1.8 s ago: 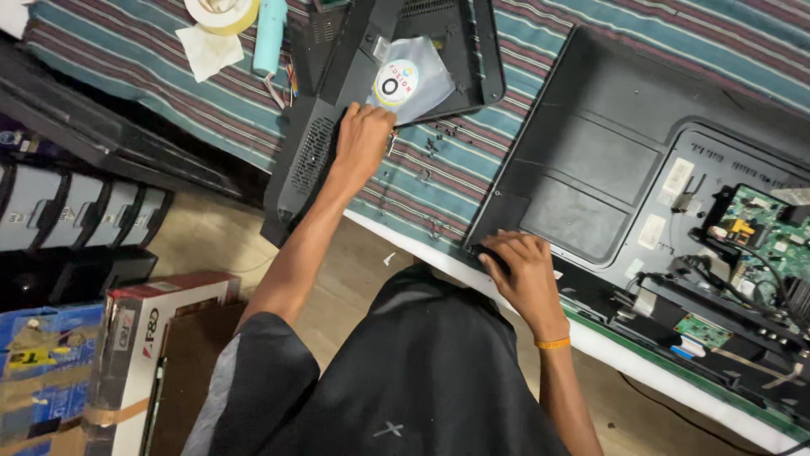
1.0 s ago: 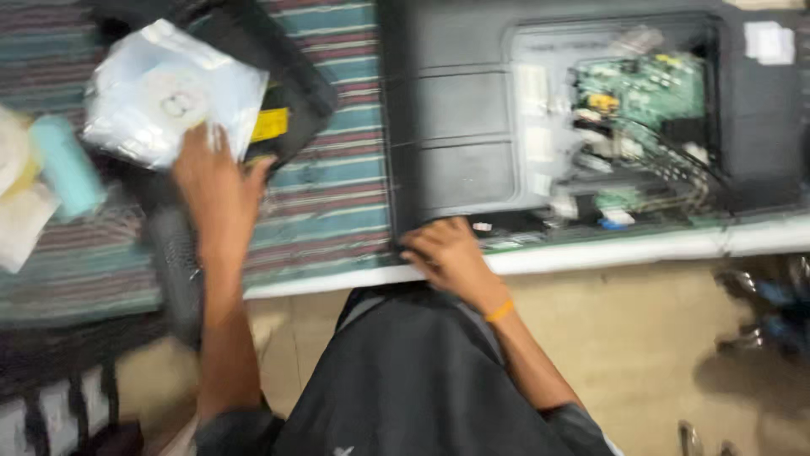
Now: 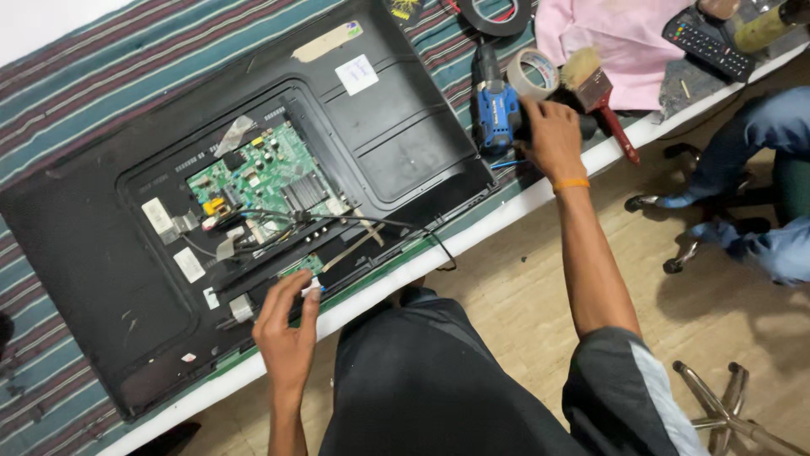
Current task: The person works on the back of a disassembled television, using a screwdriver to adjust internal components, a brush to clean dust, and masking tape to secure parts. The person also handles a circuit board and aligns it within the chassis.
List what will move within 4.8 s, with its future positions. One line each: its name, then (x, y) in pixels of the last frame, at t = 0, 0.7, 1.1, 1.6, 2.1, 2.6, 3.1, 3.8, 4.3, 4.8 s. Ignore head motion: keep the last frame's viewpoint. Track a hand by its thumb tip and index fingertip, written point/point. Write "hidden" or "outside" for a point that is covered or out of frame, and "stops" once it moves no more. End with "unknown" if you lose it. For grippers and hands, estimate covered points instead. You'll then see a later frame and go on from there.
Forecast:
blue and black cordless drill: (509, 111) outside (505, 15) (524, 17) stops
roll of masking tape: (533, 73) (533, 73) (533, 73) (525, 74) (606, 32) (550, 88) (501, 83) stops
paintbrush with red handle: (595, 91) (595, 91) (595, 91) (595, 91) (595, 91) (595, 91) (576, 105) (544, 141) (543, 143) (544, 128)
small black screws: hidden (494, 142) (494, 142) (476, 151) (457, 160) (464, 158) (454, 175) (453, 183) (481, 185) hidden
left hand: (314, 290)/(306, 275) (428, 221)/(419, 211) (511, 155)/(505, 150) (509, 152)/(513, 139) (464, 139)/(468, 131) (460, 134)/(477, 125) (467, 155)/(466, 144) (466, 164)/(468, 155) (488, 161)/(494, 156) (487, 166)/(491, 155)
right hand: (521, 145)/(525, 100) (561, 28)/outside (505, 39)/(510, 4) (547, 94)/(545, 78) (616, 51)/(615, 43) (564, 119)/(564, 107) (570, 138)/(579, 102) (568, 162)/(560, 142) (557, 91)/(557, 88) (542, 136)/(536, 133)

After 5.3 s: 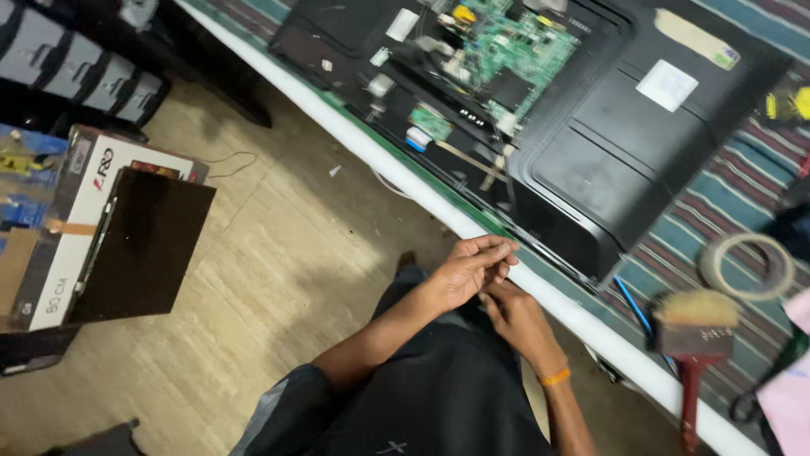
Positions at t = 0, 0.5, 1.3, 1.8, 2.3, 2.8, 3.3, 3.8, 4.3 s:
wooden drawer with gray front and metal handle: (395, 185) (379, 173) (353, 212) (366, 234) (362, 234) (374, 204) (387, 188) stops
pink cloth: (791, 393) (791, 393) (791, 393) (791, 393) (791, 393) (791, 393) (791, 393) outside outside
left hand: (500, 247)/(513, 246) (321, 226)/(334, 224) (294, 221)/(304, 231) (264, 239)/(273, 249) (283, 230)/(292, 239) (319, 218)/(331, 224) (366, 238)/(377, 239) (465, 267)/(474, 269) (510, 295)/(517, 296)
right hand: (484, 301)/(483, 291) (373, 202)/(379, 187) (376, 242)/(382, 236) (358, 252)/(358, 249) (318, 272)/(330, 247) (346, 242)/(356, 232) (403, 284)/(414, 275) (779, 408)/outside outside

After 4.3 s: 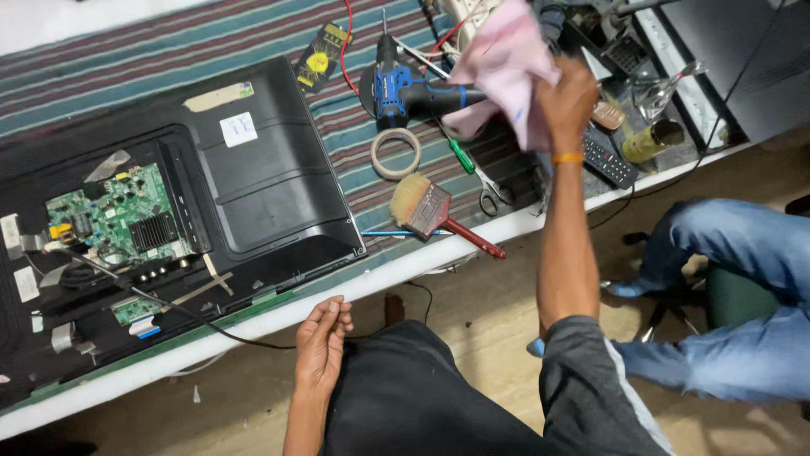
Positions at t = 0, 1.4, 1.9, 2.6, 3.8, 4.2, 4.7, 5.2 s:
pink cloth: (506, 70) (424, 249) stops
long screwdriver with red handle: hidden (541, 116) (572, 168) (459, 277) (312, 447) (318, 432) (351, 397) (330, 403)
black power cord: (234, 337) (234, 337) (234, 337) (234, 337) (234, 337) (234, 337) (234, 337) (208, 344)
left hand: (334, 307)/(341, 301) (332, 281)/(348, 287) (383, 167)/(383, 169) (309, 200)/(318, 204) (207, 329)/(232, 328) (248, 314)/(268, 311) (330, 311)/(344, 305) (268, 321)/(262, 292)
right hand: (543, 71)/(549, 60) (570, 137)/(572, 138) (604, 203)/(606, 195) (467, 314)/(478, 303) outside outside outside/(370, 447) outside/(359, 454)

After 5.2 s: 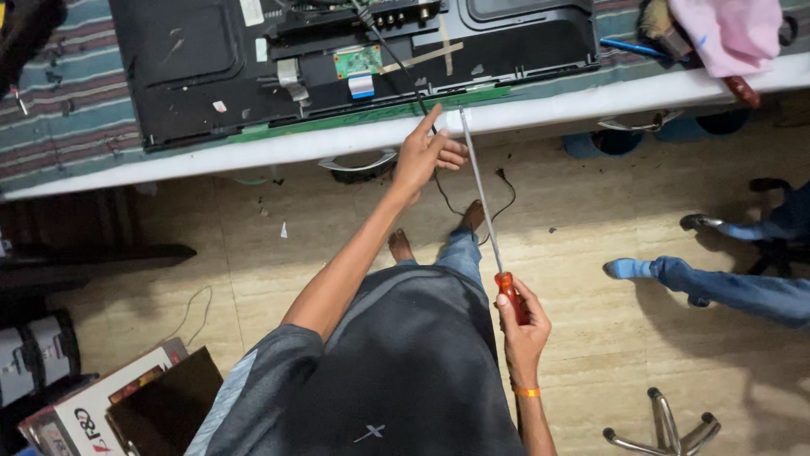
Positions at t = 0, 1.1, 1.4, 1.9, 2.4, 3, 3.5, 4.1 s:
long screwdriver with red handle: (490, 228) (491, 230) (491, 232) (488, 230) (470, 217) (465, 210) (468, 231) (472, 238)
long narrow green circuit board: (367, 115) (369, 113) (370, 114) (370, 110) (368, 94) stops
black power cord: (428, 117) (363, 139) stops
left hand: (446, 133)/(436, 105) (384, 117)/(394, 104) (388, 113)/(397, 103) (397, 111)/(398, 104) (392, 89)/(400, 74) (442, 134)/(446, 135) (419, 113)/(428, 108) (425, 115)/(434, 122)
right hand: (501, 296)/(512, 278) (503, 296)/(513, 277) (504, 299)/(513, 280) (502, 300)/(512, 280) (483, 279)/(491, 261) (476, 274)/(486, 257) (481, 294)/(492, 274) (485, 297)/(492, 279)

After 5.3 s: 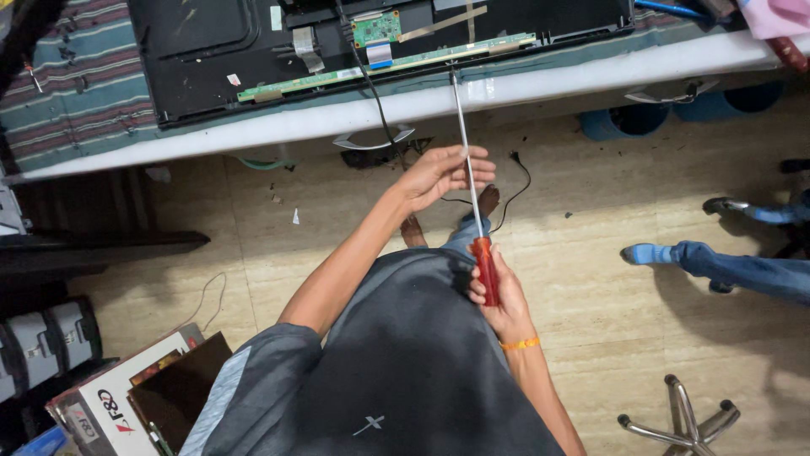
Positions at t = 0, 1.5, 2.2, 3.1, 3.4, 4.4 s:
long screwdriver with red handle: (475, 203) (473, 199) (470, 186) (614, 224) (652, 210) (423, 222)
left hand: (465, 151)/(482, 154) (467, 152)/(473, 164) (469, 150)/(468, 163) outside outside (362, 101)/(374, 97)
right hand: (496, 247)/(468, 250) (501, 248)/(480, 252) (473, 251)/(474, 238) (588, 275)/(576, 259) (628, 253)/(614, 238) (440, 287)/(453, 263)

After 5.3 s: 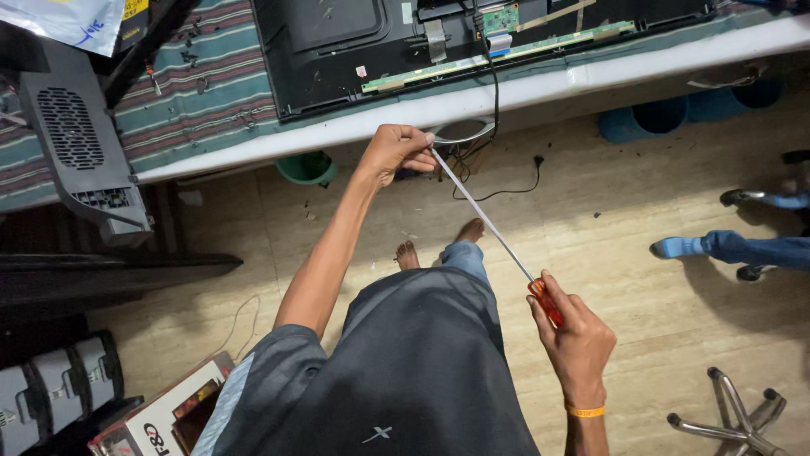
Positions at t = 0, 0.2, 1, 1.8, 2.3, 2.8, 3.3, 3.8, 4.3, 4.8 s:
long screwdriver with red handle: (504, 243) (497, 240) (467, 197) (466, 200) (463, 201) (460, 201) (471, 199) (476, 200) stops
left hand: (429, 135)/(430, 144) (429, 127)/(433, 134) (443, 104)/(450, 105) (460, 175)/(469, 181) (465, 171)/(465, 180) (473, 179)/(457, 191) (472, 181)/(473, 189) (472, 175)/(478, 188) stops
right hand: (531, 300)/(544, 272) (522, 297)/(537, 271) (471, 255)/(487, 233) (498, 242)/(468, 255) (483, 257)/(460, 256) (472, 266)/(476, 257) (487, 260)/(487, 251) (511, 248)/(488, 243) (504, 245)/(485, 243) (502, 252)/(478, 245)

